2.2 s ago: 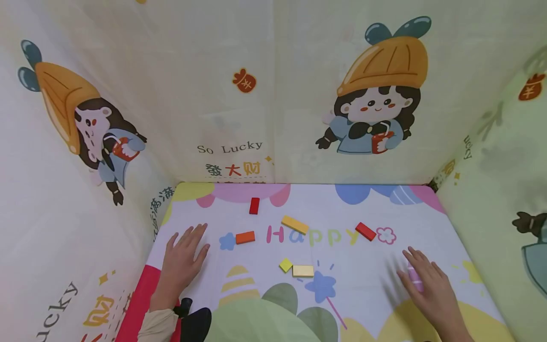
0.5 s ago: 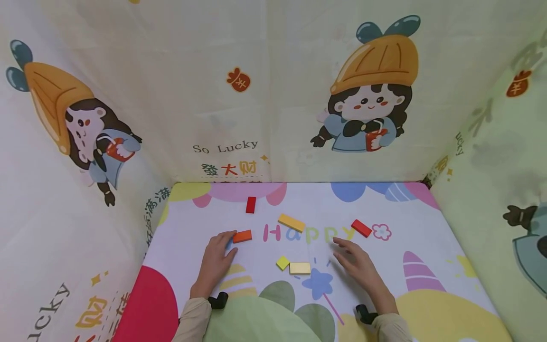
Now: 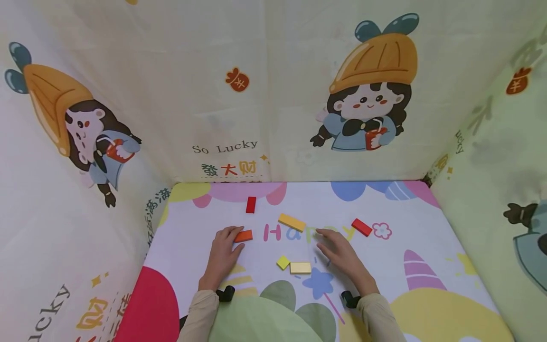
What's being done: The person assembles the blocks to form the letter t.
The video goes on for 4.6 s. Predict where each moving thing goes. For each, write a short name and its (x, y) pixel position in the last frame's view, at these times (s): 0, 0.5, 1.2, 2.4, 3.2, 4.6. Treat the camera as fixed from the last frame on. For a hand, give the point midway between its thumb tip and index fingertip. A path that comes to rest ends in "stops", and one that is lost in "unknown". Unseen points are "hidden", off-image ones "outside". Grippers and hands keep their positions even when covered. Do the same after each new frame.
orange rectangular block: (244, 236) (245, 235) (247, 234) (262, 222) (276, 216) (287, 216)
long amber-yellow block: (291, 222) (291, 222) (291, 222) (295, 226) (296, 231) (297, 233)
left hand: (242, 238) (246, 238) (250, 236) (266, 223) (281, 216) (293, 218)
right hand: (317, 241) (307, 233) (296, 227) (294, 233) (294, 238) (294, 240)

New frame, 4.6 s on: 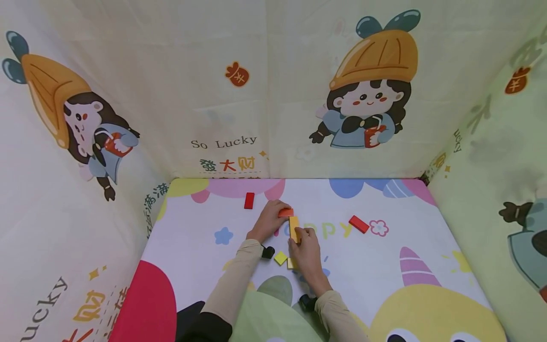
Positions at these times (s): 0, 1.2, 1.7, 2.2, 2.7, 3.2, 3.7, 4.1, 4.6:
red rectangular block: (359, 224) (359, 224) (359, 224) (357, 223) (359, 224) (351, 222) (328, 218) (319, 216) (312, 215)
right hand: (292, 237) (317, 229) (344, 226) (357, 225) (364, 226) (355, 223) (331, 219) (322, 217) (314, 216)

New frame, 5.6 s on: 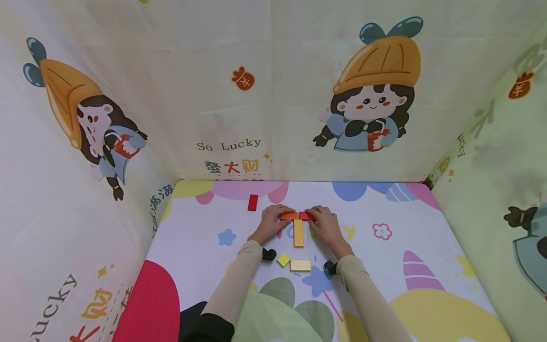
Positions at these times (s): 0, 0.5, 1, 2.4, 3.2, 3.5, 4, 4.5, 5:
dark red rectangular block: (253, 202) (253, 202) (253, 202) (253, 202) (253, 203) (253, 203) (258, 201) (274, 197) (287, 199)
left hand: (294, 217) (294, 217) (294, 217) (262, 199) (253, 205) (252, 204) (258, 202) (275, 200) (289, 201)

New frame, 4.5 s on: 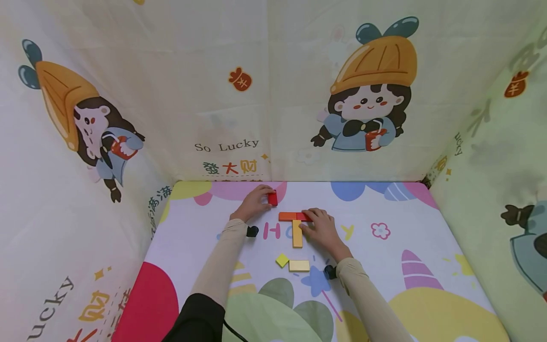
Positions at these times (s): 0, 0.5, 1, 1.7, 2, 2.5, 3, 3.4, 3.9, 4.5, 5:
dark red rectangular block: (273, 198) (286, 199) (293, 202) stops
left hand: (273, 201) (287, 202) (294, 203) (296, 204) (295, 206) (296, 208) (297, 216) stops
right hand: (301, 221) (301, 221) (301, 221) (301, 221) (301, 221) (301, 221) (302, 220) (305, 219) (306, 224) (300, 242) (289, 258)

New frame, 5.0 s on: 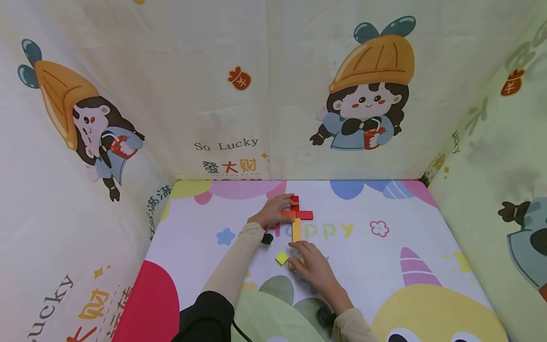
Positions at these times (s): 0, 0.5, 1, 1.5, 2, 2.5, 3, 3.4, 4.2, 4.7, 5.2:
small yellow square block: (282, 258) (282, 258) (282, 259) (290, 254) (299, 252) stops
right hand: (288, 256) (280, 262) (280, 263) (288, 258) (298, 257) (301, 256) (301, 256) (301, 255) (302, 263) (301, 257) (301, 257)

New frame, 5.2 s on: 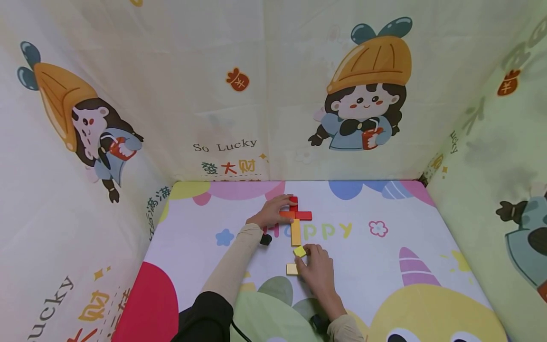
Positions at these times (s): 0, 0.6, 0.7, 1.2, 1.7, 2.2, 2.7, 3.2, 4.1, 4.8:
cream rectangular block: (292, 269) (292, 269) (292, 269) (296, 269) (297, 270) (305, 268) (310, 264) (315, 260) stops
right hand: (300, 257) (299, 266) (297, 268) (295, 274) (296, 274) (304, 272) (310, 269) (315, 265) stops

